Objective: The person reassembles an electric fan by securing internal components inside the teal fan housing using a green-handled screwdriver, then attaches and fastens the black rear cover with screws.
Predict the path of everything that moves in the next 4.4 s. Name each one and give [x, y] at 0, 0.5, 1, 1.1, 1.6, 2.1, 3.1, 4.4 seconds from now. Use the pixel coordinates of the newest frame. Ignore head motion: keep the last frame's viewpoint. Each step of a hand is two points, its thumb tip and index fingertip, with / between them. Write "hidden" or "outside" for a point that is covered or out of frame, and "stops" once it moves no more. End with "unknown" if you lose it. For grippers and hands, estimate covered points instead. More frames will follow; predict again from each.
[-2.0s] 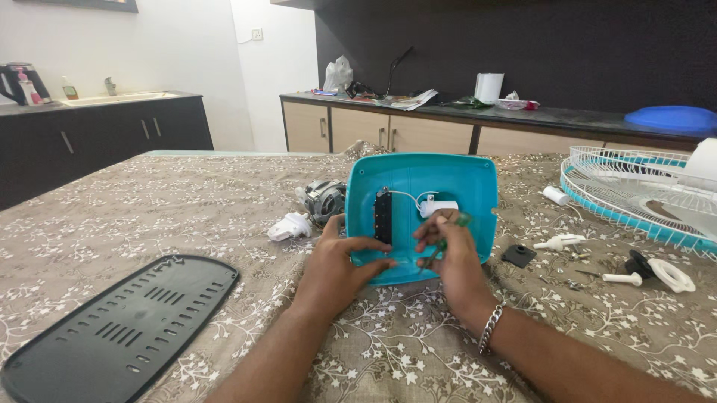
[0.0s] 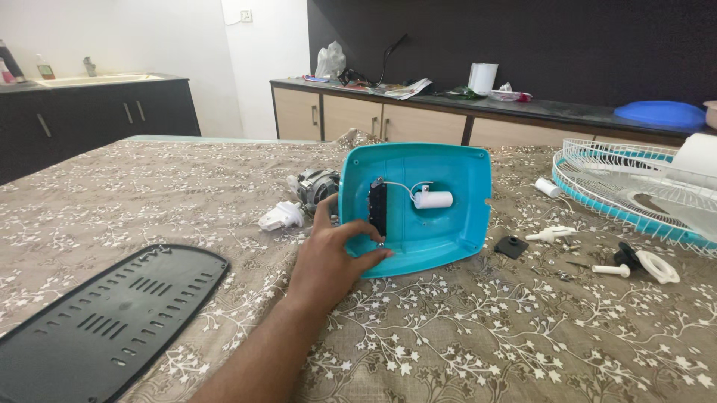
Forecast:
teal fan housing: [414, 208] [414, 207] [417, 205] [418, 204] [418, 203] [409, 205] [412, 179] [412, 184]
green-handled screwdriver: hidden hidden hidden [454, 81] [435, 215] [441, 215] [438, 205] [413, 213]
left hand: [387, 257]/[378, 236] [381, 255]/[380, 237] [381, 254]/[385, 236] [385, 258]/[384, 234] [379, 252]/[389, 230] [343, 200]/[367, 218] [341, 192]/[358, 185] [345, 191]/[359, 184]

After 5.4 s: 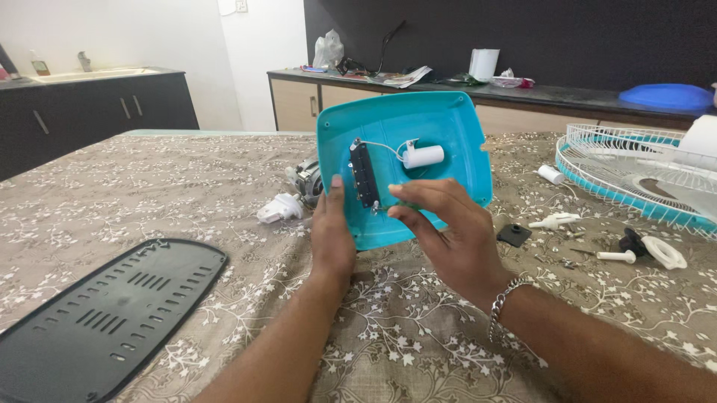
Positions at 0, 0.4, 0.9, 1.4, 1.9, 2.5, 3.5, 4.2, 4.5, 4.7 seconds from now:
teal fan housing: [403, 168] [405, 170] [410, 174] [413, 176] [414, 179] [407, 174] [407, 178] [413, 186] stops
green-handled screwdriver: [401, 205] [407, 205] [407, 202] [411, 201] [409, 203] [404, 207] [390, 225] [419, 227] [415, 227] [402, 230]
left hand: [331, 178]/[348, 176] [333, 178]/[349, 174] [339, 179]/[355, 173] [341, 181]/[357, 177] [344, 183]/[357, 180] [334, 182]/[348, 182] [338, 181]/[351, 181] [356, 190]/[359, 187] [362, 191]/[356, 190] [368, 196]/[356, 192]
right hand: [396, 213]/[396, 176] [393, 218]/[401, 165] [405, 220]/[410, 167] [410, 215]/[412, 169] [407, 216]/[404, 180] [400, 221]/[395, 182] [374, 236]/[390, 212] [405, 235]/[422, 219] [414, 233]/[416, 233] [418, 241]/[425, 250]

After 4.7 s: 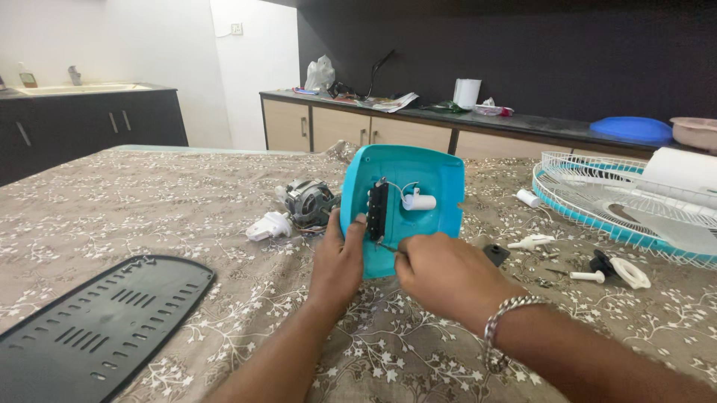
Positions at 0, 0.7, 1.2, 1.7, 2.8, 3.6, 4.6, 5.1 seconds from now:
teal fan housing: [402, 209] [406, 207] [402, 207] [400, 208] [392, 207] [383, 218] [375, 212] [375, 212]
green-handled screwdriver: [392, 250] [411, 266] [403, 253] [390, 250] [429, 257] [538, 293] [542, 292] [546, 291]
black vented cover: [102, 326] [102, 326] [102, 326] [102, 326] [102, 326] [102, 326] [98, 333] [117, 330]
left hand: [360, 217]/[348, 212] [357, 212]/[358, 205] [348, 213]/[354, 208] [356, 214]/[352, 206] [346, 223]/[335, 204] [341, 250]/[333, 228] [63, 295]/[34, 307] [91, 280]/[115, 281]
right hand: [408, 260]/[415, 269] [412, 260]/[401, 272] [398, 259]/[402, 257] [398, 259]/[403, 263] [421, 237]/[411, 250] [520, 275]/[528, 269] [408, 292]/[407, 280] [390, 278]/[385, 272]

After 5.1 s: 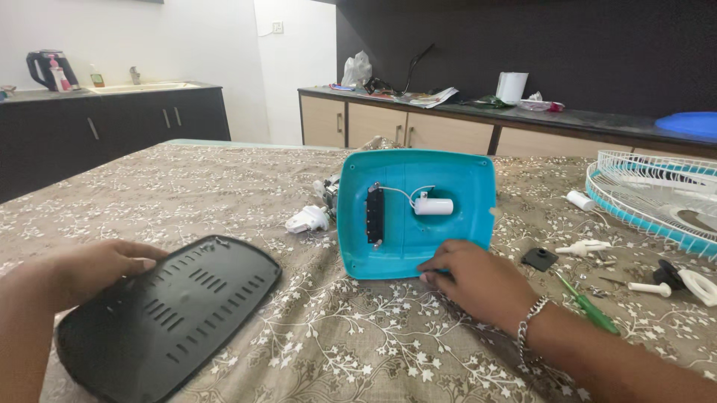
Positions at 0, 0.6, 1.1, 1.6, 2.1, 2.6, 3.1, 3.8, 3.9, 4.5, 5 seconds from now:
black vented cover: [174, 310] [349, 349] [430, 352] stops
small metal screws: [213, 243] [213, 243] [213, 243] [213, 243] [213, 243] [213, 243] [213, 243] [213, 243] [530, 280] stops
left hand: [153, 264]/[172, 266] [343, 290]/[357, 284] [463, 319]/[452, 291] [470, 316]/[459, 292] [467, 305]/[464, 291] [463, 314]/[461, 300] [470, 317]/[452, 301] [487, 266]/[470, 249] [467, 312]/[444, 282] [465, 299]/[448, 288] [467, 292]/[459, 293]
right hand: [429, 279]/[424, 274] [446, 287]/[445, 277] [479, 306]/[479, 282] [486, 285]/[485, 286] [513, 251]/[487, 280] [531, 237]/[482, 261] [525, 243]/[481, 262] [527, 245]/[487, 259] [529, 244]/[496, 258] [520, 246]/[493, 258] [525, 246]/[491, 258]

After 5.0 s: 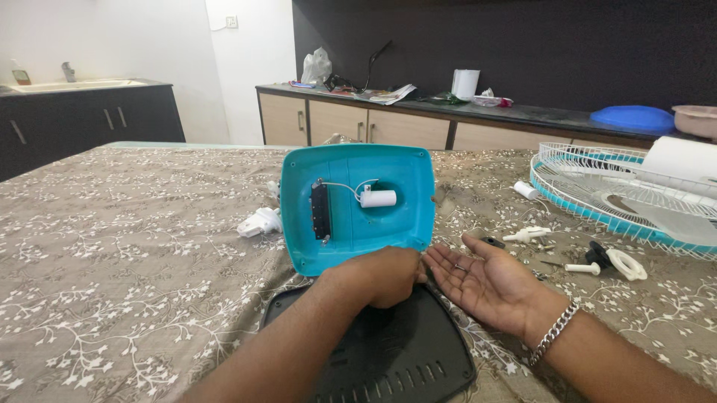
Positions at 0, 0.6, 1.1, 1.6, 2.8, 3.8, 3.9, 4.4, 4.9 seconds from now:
teal fan housing: [356, 207] [356, 207] [356, 207] [356, 207] [356, 207] [356, 207] [356, 207] [357, 176] [357, 149]
black vented cover: [371, 344] [371, 344] [371, 344] [371, 344] [364, 338] [362, 198] [368, 202] [357, 212] [357, 213]
left hand: [416, 283]/[410, 284] [444, 255]/[434, 233] [395, 288]/[396, 277] [402, 286]/[400, 276] [298, 310]/[268, 280] [276, 196]/[283, 189] [294, 210]/[288, 200] [289, 221]/[277, 212] [298, 208]/[288, 185]
right hand: [468, 234]/[437, 249] [465, 251]/[463, 257] [467, 220]/[473, 243] [445, 242]/[457, 243] [419, 310]/[429, 275] [445, 211]/[435, 199] [438, 216]/[435, 197] [435, 214]/[435, 205] [428, 207]/[420, 203]

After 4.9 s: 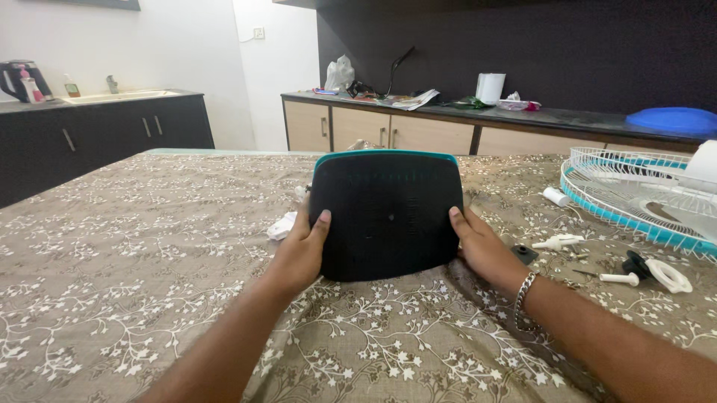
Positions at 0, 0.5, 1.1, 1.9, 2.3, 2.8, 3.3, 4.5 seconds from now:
teal fan housing: [385, 154] [392, 158] hidden hidden hidden [325, 168] [330, 166] hidden
black vented cover: [387, 217] [387, 229] [390, 225] [393, 224] [393, 229] [395, 225] [391, 225] [390, 232]
left hand: [327, 211]/[317, 190] [310, 214]/[302, 187] [316, 214]/[305, 189] [329, 170]/[334, 177] [336, 172]/[338, 185] [369, 241]/[320, 200] [366, 288]/[330, 214] [448, 187]/[425, 152]
right hand: [455, 212]/[446, 208] [464, 225]/[462, 203] [469, 217]/[462, 201] [463, 189]/[453, 194] [455, 170]/[444, 181] [438, 226]/[454, 205] [437, 279]/[447, 235] [459, 234]/[457, 250]

